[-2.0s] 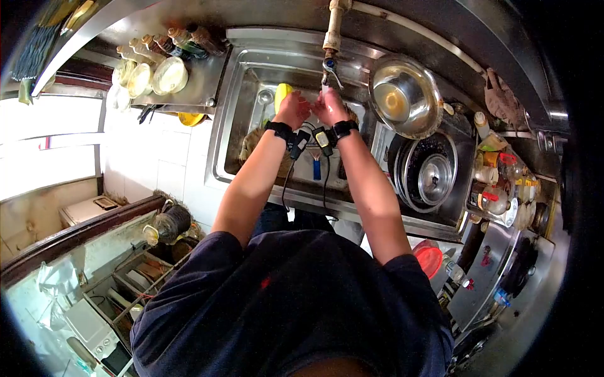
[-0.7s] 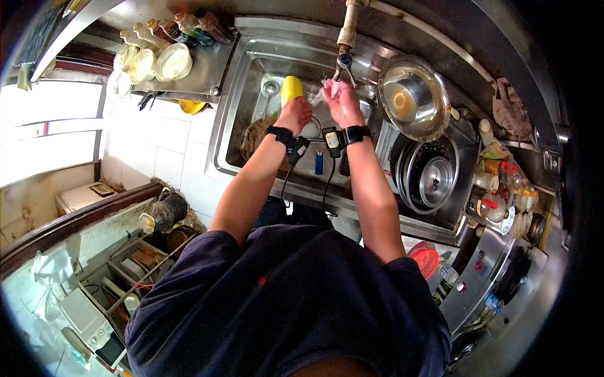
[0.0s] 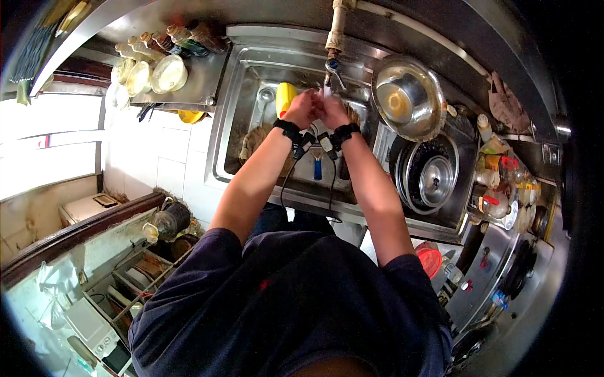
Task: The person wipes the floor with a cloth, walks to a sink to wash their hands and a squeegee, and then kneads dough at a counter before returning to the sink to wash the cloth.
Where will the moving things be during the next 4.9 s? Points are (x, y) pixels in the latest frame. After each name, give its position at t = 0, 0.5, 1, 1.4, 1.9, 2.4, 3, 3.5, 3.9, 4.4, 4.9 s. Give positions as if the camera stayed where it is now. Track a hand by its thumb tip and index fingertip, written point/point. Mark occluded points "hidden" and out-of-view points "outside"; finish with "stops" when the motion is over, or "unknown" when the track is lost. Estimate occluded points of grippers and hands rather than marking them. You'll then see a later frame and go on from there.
left hand: (314, 89)/(320, 97) (314, 95)/(321, 100) (322, 93)/(327, 96) (325, 97)/(327, 95) (313, 91)/(322, 98) (307, 91)/(319, 99) (310, 90)/(320, 96) (310, 89)/(322, 96) (316, 88)/(328, 95) (328, 86)/(342, 91) (316, 82)/(333, 84)
right hand: (321, 87)/(311, 94) (317, 93)/(309, 99) (317, 113)/(315, 104) (314, 119)/(313, 115) (322, 96)/(313, 98) (326, 84)/(313, 95) (315, 93)/(307, 99) (317, 91)/(311, 92) (337, 92)/(324, 94) (372, 119)/(361, 118) (375, 138)/(364, 134)

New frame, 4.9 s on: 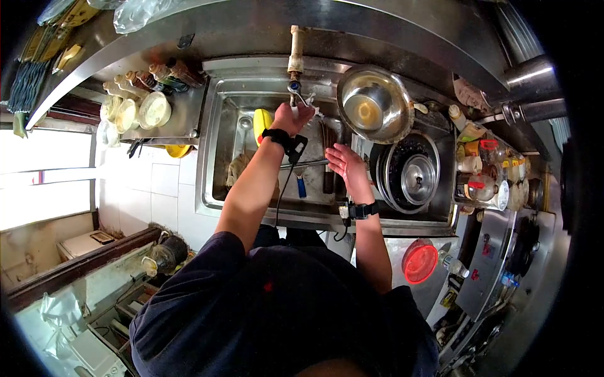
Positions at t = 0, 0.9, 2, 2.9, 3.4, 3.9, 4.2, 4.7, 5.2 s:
left hand: (287, 105)/(302, 104) (293, 108)/(306, 110) (285, 102)/(299, 103) (275, 94)/(294, 95) (293, 107)/(303, 112) (307, 136)/(306, 127) (305, 135)/(306, 122) (301, 117)/(306, 116) (291, 105)/(305, 113)
right hand: (345, 147)/(335, 146) (336, 155)/(328, 154) (322, 127)/(313, 127) (320, 140)/(312, 140) (317, 147)/(310, 147) (320, 152)/(315, 150) (319, 151)/(315, 149) (303, 110)/(296, 110) (295, 107)/(283, 112)

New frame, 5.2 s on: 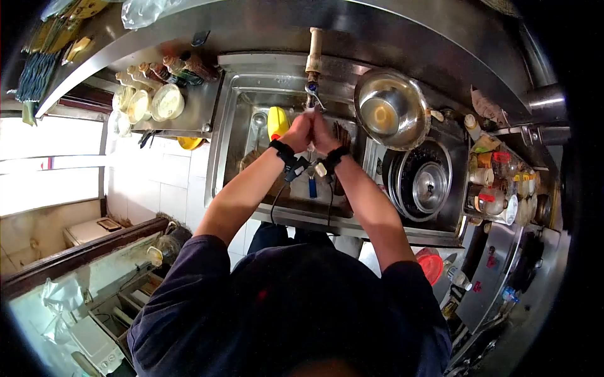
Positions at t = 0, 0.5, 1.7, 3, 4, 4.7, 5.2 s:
left hand: (307, 105)/(321, 114) (291, 99)/(306, 102) (297, 95)/(316, 95) (305, 106)/(310, 112) (310, 103)/(317, 104) (307, 101)/(317, 99) (307, 97)/(315, 94)
right hand: (311, 108)/(298, 112) (322, 108)/(314, 106) (323, 96)/(313, 99) (302, 109)/(301, 110) (316, 109)/(313, 106) (318, 100)/(312, 101) (324, 98)/(313, 103)

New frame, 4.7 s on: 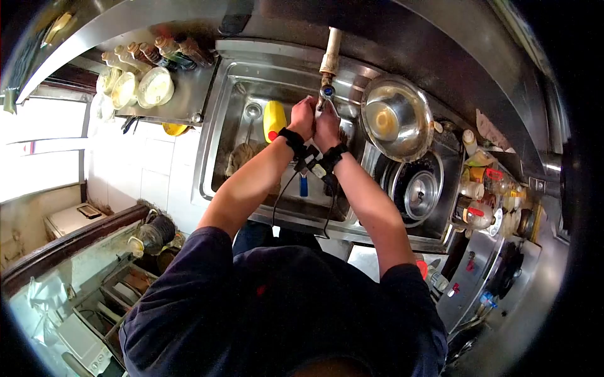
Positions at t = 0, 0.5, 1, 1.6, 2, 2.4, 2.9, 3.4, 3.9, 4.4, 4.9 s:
metal faucet lever handle: (332, 104) (332, 104) (332, 104) (332, 104) (332, 104) (332, 104) (332, 104) (332, 104) (332, 104) (333, 110) (316, 108)
left hand: (313, 101)/(323, 100) (313, 96)/(322, 93) (312, 99)/(321, 98) (310, 106)/(316, 110) (305, 112)/(315, 117) (297, 114)/(309, 119) (316, 110)/(325, 111) (311, 106)/(320, 107) (308, 111)/(319, 114) (297, 113)/(306, 120) (219, 169)/(226, 170)
right hand: (324, 101)/(317, 101) (329, 98)/(317, 102) (328, 98)/(316, 101) (320, 104)/(314, 105) (316, 110)/(305, 113) (317, 109)/(310, 118) (340, 108)/(330, 109) (318, 110)/(311, 110) (311, 116)/(303, 114) (344, 129)/(341, 123) (306, 149)/(313, 137)

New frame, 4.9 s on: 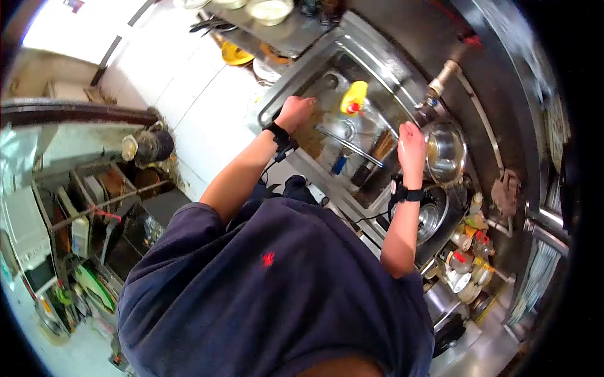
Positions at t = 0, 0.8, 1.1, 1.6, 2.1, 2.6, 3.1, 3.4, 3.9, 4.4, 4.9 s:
translucent metal-framed swinging door: (64, 40) (64, 40) (64, 40) (64, 40) (64, 40) (64, 40) (29, 71) (30, 71) hidden hidden hidden
left hand: (311, 102)/(315, 107) (150, 194)/(158, 197) (165, 212)/(169, 217) (170, 139)/(177, 147) (98, 76)/(100, 79) (76, 30)/(75, 33) (74, 20)/(73, 19) (66, 24)/(66, 25) (55, 50)/(56, 53) (47, 44)/(47, 46) (46, 39)/(47, 41)
right hand: (401, 128)/(404, 124) (167, 98)/(181, 106) (161, 79)/(171, 77) (98, 89)/(101, 91) (88, 31)/(89, 26) (66, 22)/(67, 16) (48, 33)/(48, 31) (44, 35)/(41, 39) (44, 34)/(43, 37) (43, 37)/(42, 39) (47, 27)/(47, 27)

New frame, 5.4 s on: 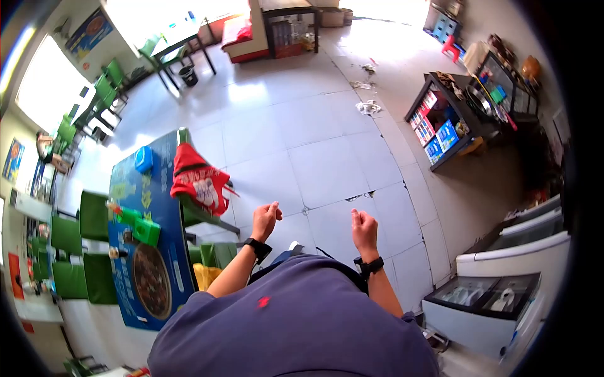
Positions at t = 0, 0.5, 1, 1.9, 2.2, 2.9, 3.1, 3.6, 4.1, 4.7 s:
left hand: (275, 203)/(280, 213) (336, 197)/(331, 205) (424, 293)/(423, 289) (485, 359)/(469, 374) outside unknown
right hand: (354, 212)/(357, 224) (399, 253)/(391, 272) (427, 316)/(427, 312) (475, 361)/(474, 372) outside unknown

